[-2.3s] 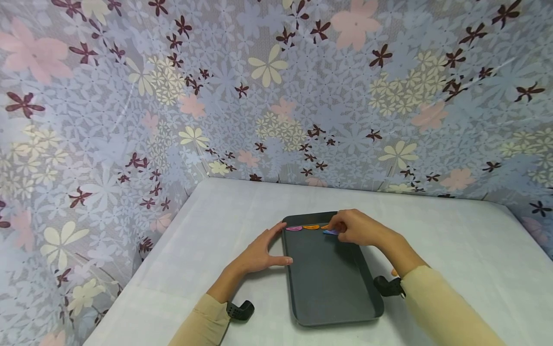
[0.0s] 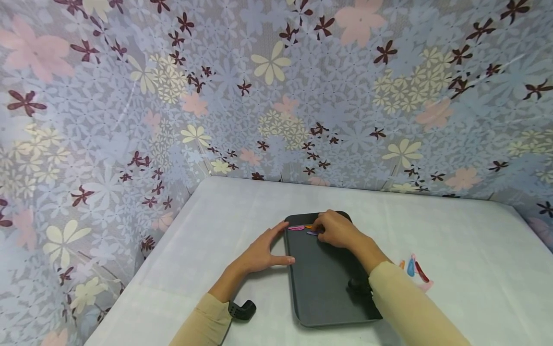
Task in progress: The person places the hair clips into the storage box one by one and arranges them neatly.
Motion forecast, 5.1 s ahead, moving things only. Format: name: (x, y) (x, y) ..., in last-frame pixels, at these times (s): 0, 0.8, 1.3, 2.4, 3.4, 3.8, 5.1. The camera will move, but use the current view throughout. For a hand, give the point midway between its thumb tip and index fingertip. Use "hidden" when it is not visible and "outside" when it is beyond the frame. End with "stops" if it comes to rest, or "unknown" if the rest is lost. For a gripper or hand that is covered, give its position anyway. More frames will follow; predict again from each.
right hand: (322, 233) (323, 231) (324, 230) (326, 230) (333, 226) (331, 229) (325, 230)

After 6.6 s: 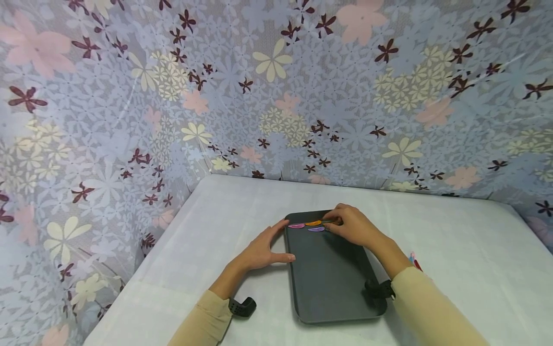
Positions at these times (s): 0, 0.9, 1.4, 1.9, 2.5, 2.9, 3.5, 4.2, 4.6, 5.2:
right hand: (330, 222) (350, 219) (365, 231) (374, 243) (387, 254) (394, 259) (397, 267) (397, 267) (396, 267) (394, 264)

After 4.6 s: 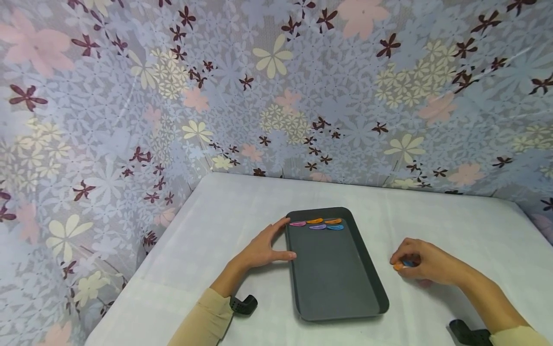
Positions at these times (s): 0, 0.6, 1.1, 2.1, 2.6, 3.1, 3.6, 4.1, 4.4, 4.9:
orange hair clip: (399, 266) (398, 263) (394, 259) (393, 257) (392, 257) (391, 259) (391, 262) (381, 259) stops
right hand: (399, 265) (396, 262) (394, 258) (396, 255) (399, 258) (396, 258) (392, 259) (383, 256) (388, 258) (389, 260)

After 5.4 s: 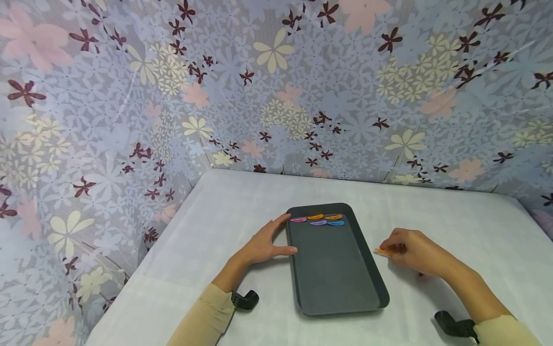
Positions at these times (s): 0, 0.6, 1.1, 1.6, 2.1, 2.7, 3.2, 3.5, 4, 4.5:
orange hair clip: (384, 252) (381, 240) (372, 234) (363, 233) (354, 233) (345, 230) (338, 229) (334, 227) (324, 226) (316, 226)
right hand: (390, 252) (388, 241) (379, 235) (371, 234) (362, 232) (352, 231) (346, 230) (341, 228) (332, 227) (324, 227)

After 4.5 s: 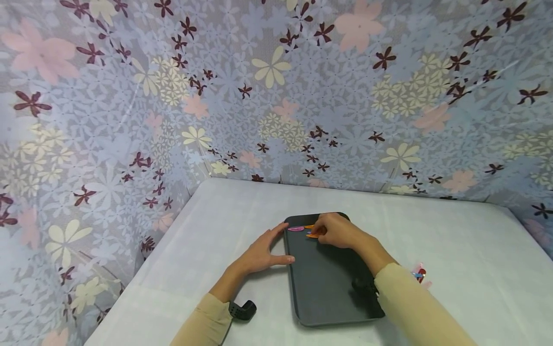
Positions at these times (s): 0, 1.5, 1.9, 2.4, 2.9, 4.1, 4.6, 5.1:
orange hair clip: (313, 235) (294, 236) stops
right hand: (321, 236) (303, 235) (302, 234) (302, 234) (302, 233) (310, 224) (324, 221) (337, 223)

